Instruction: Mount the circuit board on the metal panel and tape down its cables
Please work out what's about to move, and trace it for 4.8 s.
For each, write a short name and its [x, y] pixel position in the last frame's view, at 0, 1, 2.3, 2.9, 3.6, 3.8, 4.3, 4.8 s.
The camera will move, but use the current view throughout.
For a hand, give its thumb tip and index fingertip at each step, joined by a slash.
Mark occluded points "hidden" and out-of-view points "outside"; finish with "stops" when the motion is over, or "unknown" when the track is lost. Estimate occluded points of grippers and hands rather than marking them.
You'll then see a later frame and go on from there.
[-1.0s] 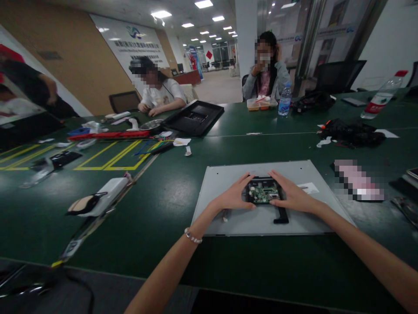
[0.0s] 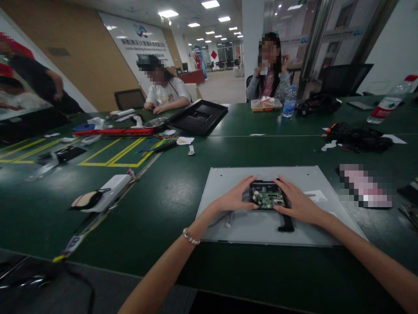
long white tape strip: [191, 150] [191, 148] [190, 148] [190, 149] [192, 149] [193, 149] [194, 149] [218, 146]
left hand: [257, 209]/[258, 177] [190, 152]/[189, 150] [191, 152]/[192, 150] [191, 151]/[192, 150] [193, 150]/[192, 151] [191, 149]/[192, 151] [192, 150]/[192, 147] [215, 147]/[217, 142]
right hand: [277, 207]/[273, 180] [274, 205]/[271, 177] [274, 204]/[269, 180] [274, 204]/[269, 180] [274, 203]/[269, 179] [275, 203]/[269, 179] [275, 204]/[270, 180] [279, 199]/[277, 175]

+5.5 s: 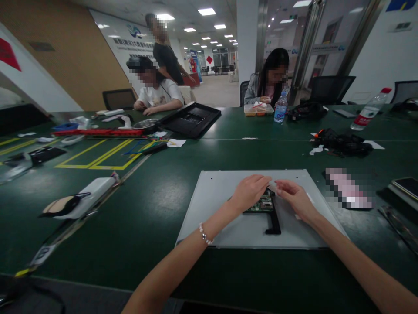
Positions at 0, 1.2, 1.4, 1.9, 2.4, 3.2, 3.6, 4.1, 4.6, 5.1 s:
long white tape strip: [272, 186] [223, 180] [223, 180] [223, 180] [223, 180] [224, 180] [228, 183] [230, 188] [228, 193] [223, 207]
small white tape piece: hidden [286, 185] [270, 181] [246, 181] stops
left hand: [267, 185]/[271, 180] [251, 214]/[253, 190] [250, 216]/[253, 193] [250, 217]/[253, 195] [250, 216]/[253, 194] [225, 187]/[227, 184] [227, 184]/[230, 186] [230, 193]/[233, 186] [227, 205]/[226, 195] [219, 224]/[223, 206]
right hand: [277, 191]/[275, 185] [280, 184]/[277, 184] [268, 180]/[264, 181] [249, 182]/[245, 179] [251, 185]/[245, 183] [252, 183]/[248, 183] [252, 180]/[246, 178] [238, 197]/[229, 179] [237, 193]/[230, 188] [233, 215]/[229, 220]

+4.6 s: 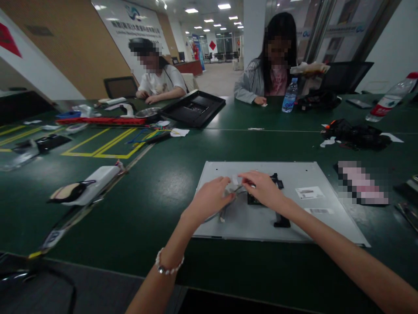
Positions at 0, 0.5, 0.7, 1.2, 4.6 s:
grey metal panel: [268, 201] [268, 201] [268, 201] [268, 201] [250, 198]
long white tape strip: [234, 184] [229, 198] [231, 200] [229, 197] [147, 187]
left hand: [233, 196]/[233, 186] [225, 215]/[229, 197] [226, 215]/[234, 200] [230, 213]/[235, 200] unknown
right hand: [245, 184]/[237, 179] [240, 207]/[235, 211] [241, 209]/[237, 215] [243, 254]/[236, 217] [318, 224]/[313, 205]

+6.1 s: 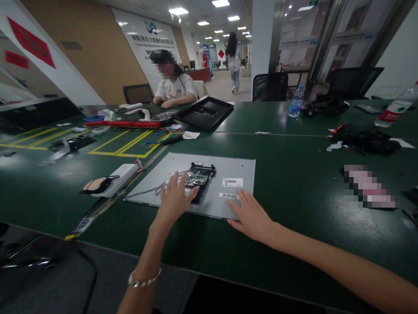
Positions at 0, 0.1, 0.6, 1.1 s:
green circuit board in black bracket: [199, 178] [199, 178] [189, 166] [186, 162]
left hand: [194, 188]/[184, 174] [201, 188]/[192, 174] [198, 174]/[188, 165] [194, 167]/[186, 163]

